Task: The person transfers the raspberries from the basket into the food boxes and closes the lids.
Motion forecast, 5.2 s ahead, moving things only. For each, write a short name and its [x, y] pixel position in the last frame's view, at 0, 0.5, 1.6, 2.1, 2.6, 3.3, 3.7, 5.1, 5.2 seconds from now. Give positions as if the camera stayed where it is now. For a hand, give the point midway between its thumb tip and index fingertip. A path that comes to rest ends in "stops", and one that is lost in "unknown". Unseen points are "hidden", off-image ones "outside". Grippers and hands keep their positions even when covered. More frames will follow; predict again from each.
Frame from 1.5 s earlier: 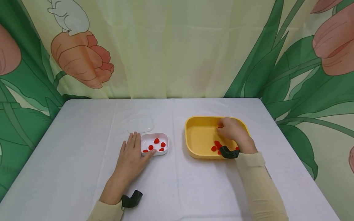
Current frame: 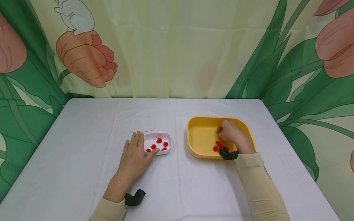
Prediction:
red raspberry: [219, 130] [218, 130] [212, 128] [208, 125] [202, 124] [184, 128] [173, 133] [158, 145] [160, 145]
right hand: [221, 135] [220, 132] [213, 127] [210, 124] [203, 124] [185, 128] [173, 133] [160, 143] [160, 143]

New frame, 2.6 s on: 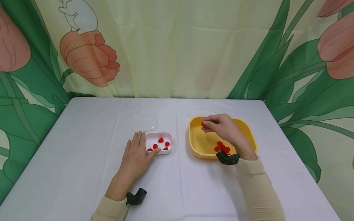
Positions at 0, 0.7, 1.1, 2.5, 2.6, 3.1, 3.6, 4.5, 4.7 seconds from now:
red raspberry: [204, 125] [186, 128] [175, 133] [159, 145] stops
right hand: [205, 124] [186, 128] [175, 133] [162, 142] [162, 143] [166, 138] [175, 134] [196, 128] [203, 128]

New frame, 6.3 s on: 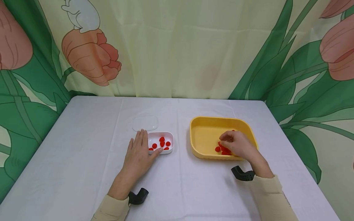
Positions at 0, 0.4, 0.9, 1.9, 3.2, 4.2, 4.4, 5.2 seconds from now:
red raspberry: [220, 144] [220, 143] [219, 144] [222, 137] [209, 132] [181, 131] [175, 133] [163, 145]
right hand: [222, 142] [221, 145] [220, 145] [222, 138] [210, 133] [181, 133] [176, 134] [163, 143]

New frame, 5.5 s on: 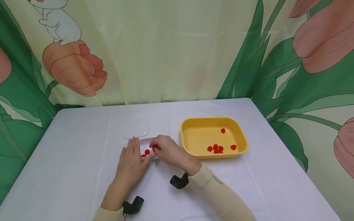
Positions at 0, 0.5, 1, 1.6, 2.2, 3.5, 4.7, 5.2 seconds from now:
red raspberry: [223, 131] [223, 131] [223, 131] [223, 131] [223, 131] [223, 131] [218, 134] [213, 132]
right hand: [153, 149] [153, 149] [167, 137] [210, 128] [223, 127] [221, 134] [219, 133] [215, 131]

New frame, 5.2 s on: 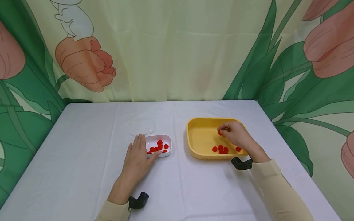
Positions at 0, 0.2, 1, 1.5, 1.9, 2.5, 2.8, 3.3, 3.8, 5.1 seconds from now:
red raspberry: [220, 133] [218, 132] [208, 132] [200, 131] [190, 132] [175, 137] [169, 140] [164, 144] [160, 147] [162, 150]
right hand: [222, 132] [220, 131] [210, 131] [201, 131] [191, 131] [175, 137] [169, 140] [164, 143] [162, 145] [166, 142]

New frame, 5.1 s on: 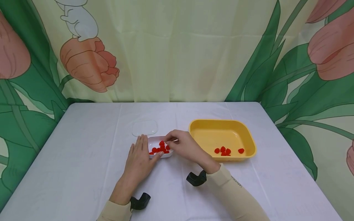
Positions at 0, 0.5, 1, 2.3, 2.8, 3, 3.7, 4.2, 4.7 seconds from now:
right hand: [168, 143] [181, 137] [198, 132] [217, 138] [217, 145] [218, 148] [217, 149] [214, 149] [213, 149]

